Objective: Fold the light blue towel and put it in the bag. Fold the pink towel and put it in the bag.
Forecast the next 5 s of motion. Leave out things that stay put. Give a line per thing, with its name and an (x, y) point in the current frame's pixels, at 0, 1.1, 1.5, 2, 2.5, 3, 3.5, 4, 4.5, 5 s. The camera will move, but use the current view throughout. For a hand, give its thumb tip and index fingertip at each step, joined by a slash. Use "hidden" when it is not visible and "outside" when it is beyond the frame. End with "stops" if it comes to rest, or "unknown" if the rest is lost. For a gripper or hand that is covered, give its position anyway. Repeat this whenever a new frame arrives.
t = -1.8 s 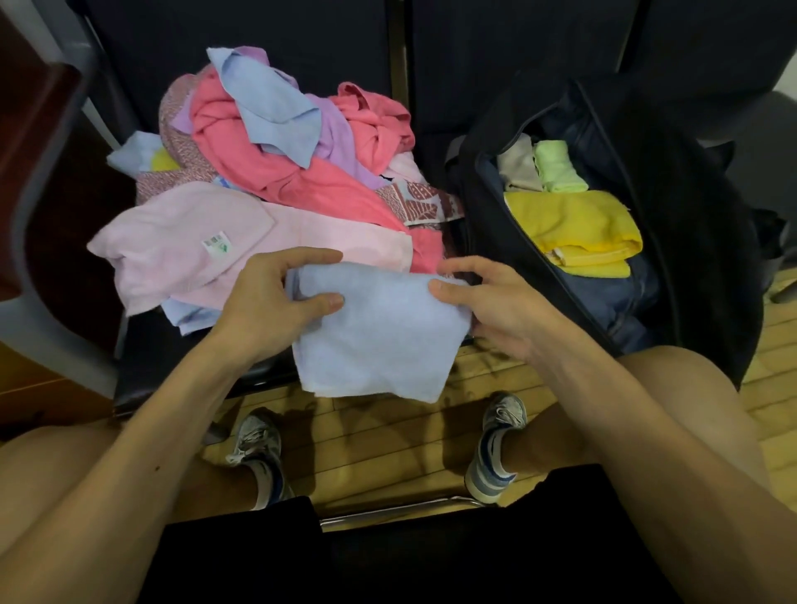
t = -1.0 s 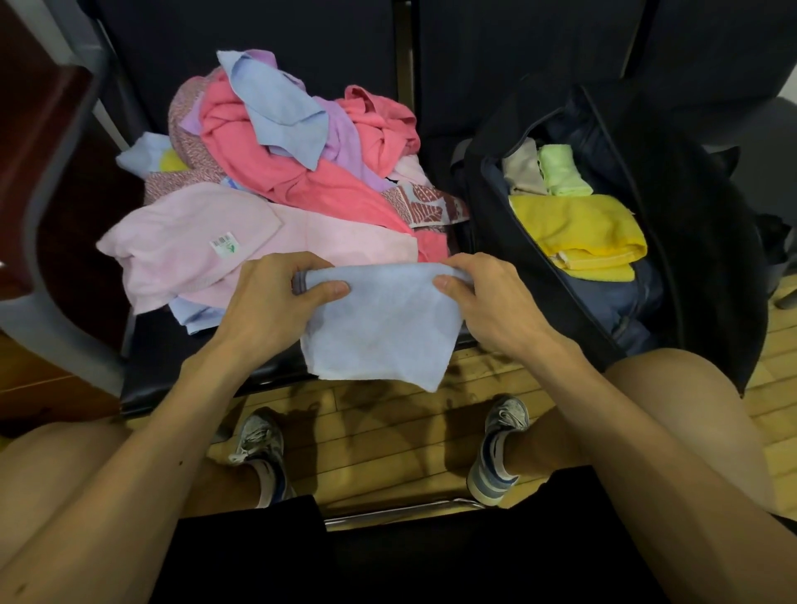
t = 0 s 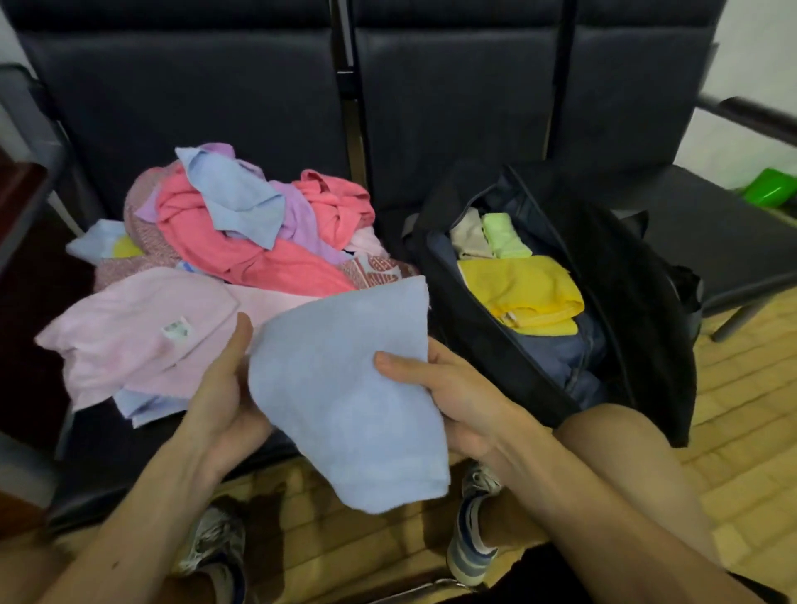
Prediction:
light blue towel: (352, 392) (532, 279) (529, 273) (519, 285) stops
pale pink towel: (162, 334) (162, 334) (162, 334) (162, 334) (157, 316) (135, 317) (125, 346) (162, 406) (208, 481) (216, 460)
left hand: (253, 316)/(306, 328) (490, 286)/(487, 261) (488, 274)/(479, 252) (248, 312)/(248, 319) (183, 352)/(166, 327) (181, 351)/(158, 318) (141, 355)/(133, 315) (254, 412)/(228, 423) (285, 430)/(293, 446) (281, 393)/(291, 379)
right hand: (375, 362)/(357, 345) (546, 265)/(549, 264) (538, 275)/(568, 249) (347, 310)/(349, 311) (206, 331)/(230, 303) (238, 303)/(244, 310) (220, 326)/(206, 329) (349, 379)/(342, 361) (375, 332)/(369, 347) (339, 373)/(376, 381)

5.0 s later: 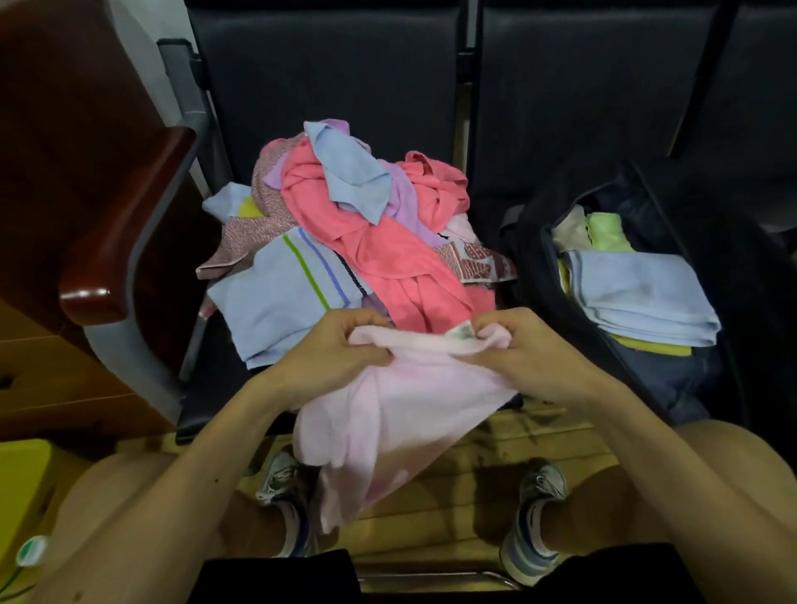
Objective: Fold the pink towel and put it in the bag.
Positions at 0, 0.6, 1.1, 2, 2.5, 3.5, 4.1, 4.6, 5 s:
pale pink towel: (396, 405) (449, 377) (426, 373) (406, 372) (404, 383) (421, 416) (421, 413) (416, 393) (440, 327)
left hand: (390, 359)/(401, 348) (356, 354)/(357, 359) (309, 284)/(326, 305) (281, 278)/(297, 285) (351, 282)/(350, 307) (460, 352)/(460, 311) (436, 332)/(451, 316) (431, 301)/(437, 319) (314, 247)/(341, 254)
right hand: (450, 350)/(483, 364) (572, 249)/(568, 256) (547, 272)/(542, 272) (513, 298)/(518, 310) (470, 312)/(465, 316) (443, 321)/(429, 325) (474, 325)/(461, 338) (434, 370)/(426, 340) (491, 277)/(462, 273)

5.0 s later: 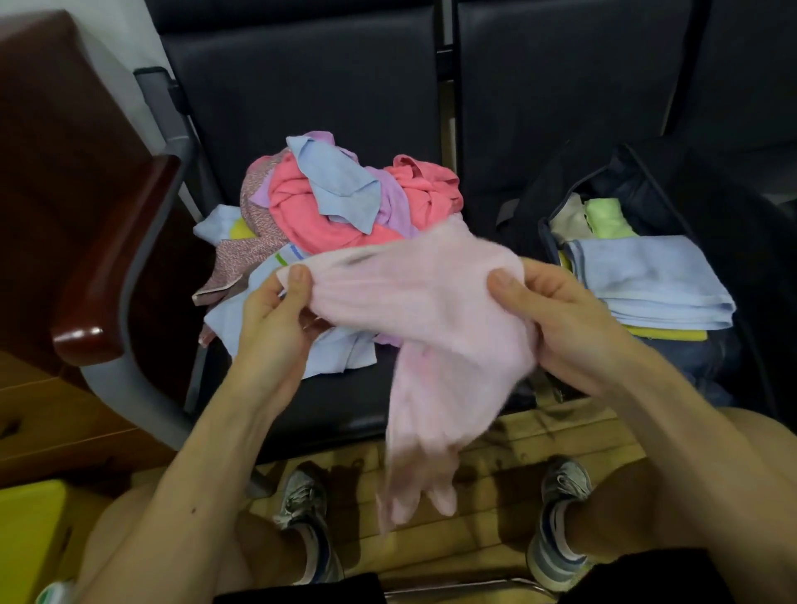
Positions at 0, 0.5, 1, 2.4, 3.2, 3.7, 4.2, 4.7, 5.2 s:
pale pink towel: (442, 336) (443, 402) (473, 388) (433, 467) (426, 410) (420, 442) (437, 403) (420, 396) (441, 399)
left hand: (305, 268)/(333, 272) (323, 269)/(347, 280) (370, 312)/(404, 327) (468, 401)/(465, 405) (409, 339)/(429, 354) (414, 375)/(401, 362) (383, 335)/(367, 292) (372, 336)/(382, 326) (381, 341)/(374, 310)
right hand: (489, 284)/(458, 282) (470, 324)/(439, 328) (484, 290)/(442, 299) (494, 455)/(486, 447) (494, 352)/(423, 375) (445, 357)/(434, 367) (457, 336)/(455, 316) (474, 344)/(473, 320) (490, 324)/(489, 291)

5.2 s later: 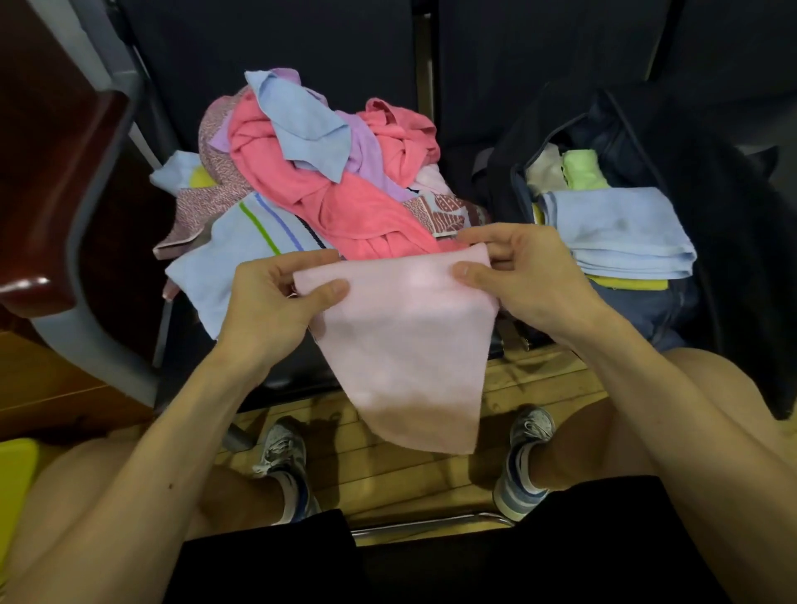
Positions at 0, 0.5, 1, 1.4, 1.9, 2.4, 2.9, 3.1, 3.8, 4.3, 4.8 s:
pale pink towel: (405, 342) (402, 325) (402, 340) (399, 337) (328, 361) (435, 361) (448, 308) (428, 334) (358, 330) (387, 331) (390, 330)
left hand: (344, 286)/(337, 255) (350, 276)/(346, 265) (351, 279)/(341, 291) (348, 270)/(335, 291) (263, 230)/(264, 263) (300, 230)/(352, 270) (402, 293)/(407, 268) (371, 282)/(347, 223) (314, 250)/(318, 237) (344, 304)/(345, 273) (344, 295)/(337, 301)
right hand: (453, 267)/(454, 234) (469, 242)/(469, 222) (469, 256)/(475, 283) (464, 257)/(441, 281) (387, 372)/(368, 352) (444, 294)/(413, 281) (483, 234)/(450, 228) (479, 228)/(425, 253) (395, 332)/(405, 285) (425, 297)/(432, 280) (424, 297)/(441, 302)

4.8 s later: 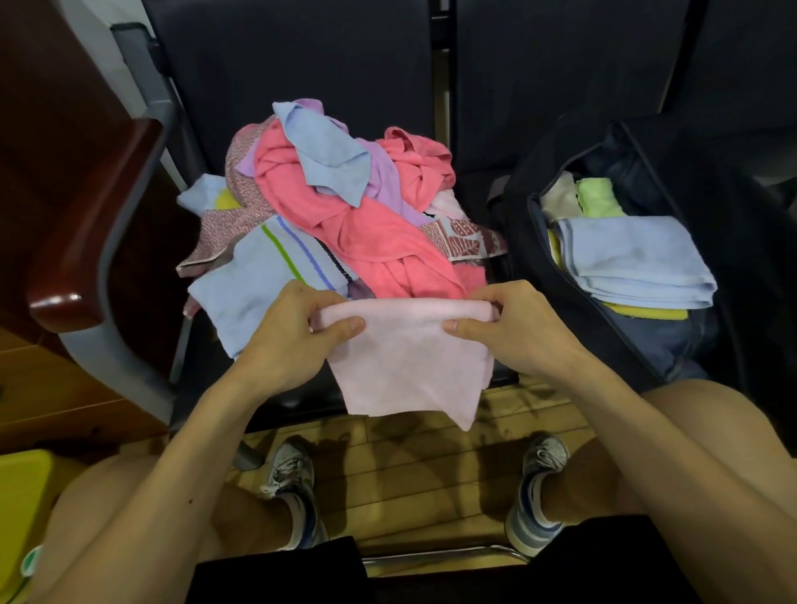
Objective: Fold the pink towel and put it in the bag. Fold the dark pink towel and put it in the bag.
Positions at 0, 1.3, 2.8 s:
pale pink towel: (407, 355) (470, 339) (644, 242)
left hand: (363, 319)/(356, 325) (417, 287)/(416, 272) (552, 194)/(549, 179)
right hand: (442, 323)/(459, 328) (501, 309)/(481, 295) (637, 196)/(663, 161)

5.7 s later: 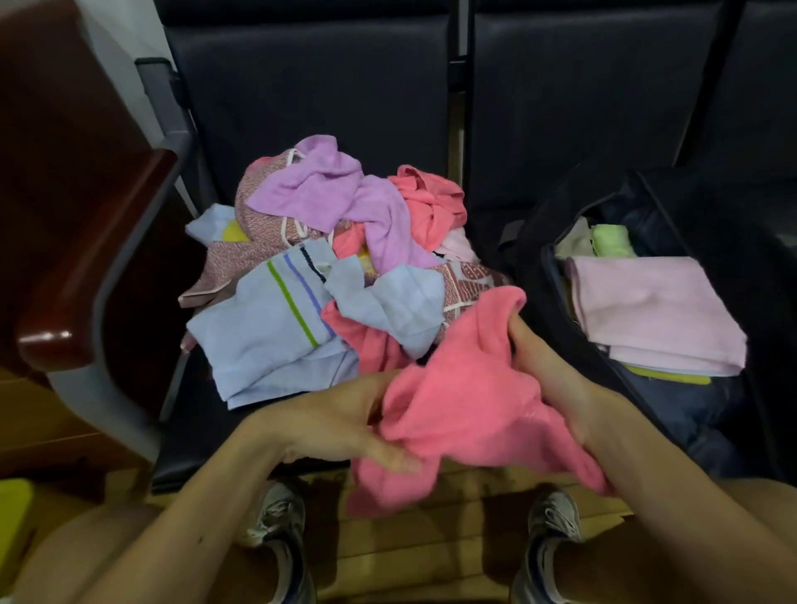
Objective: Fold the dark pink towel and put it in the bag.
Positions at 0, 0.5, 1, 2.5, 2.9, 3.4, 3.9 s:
dark pink towel: (467, 405) (537, 429) (513, 432) (403, 411) (437, 422) (420, 412) (427, 428)
left hand: (421, 466)/(441, 392) (399, 468)/(444, 410) (399, 387)/(368, 411) (293, 290)/(312, 314) (334, 328)/(331, 310) (287, 314)/(293, 325) (313, 321)/(321, 331)

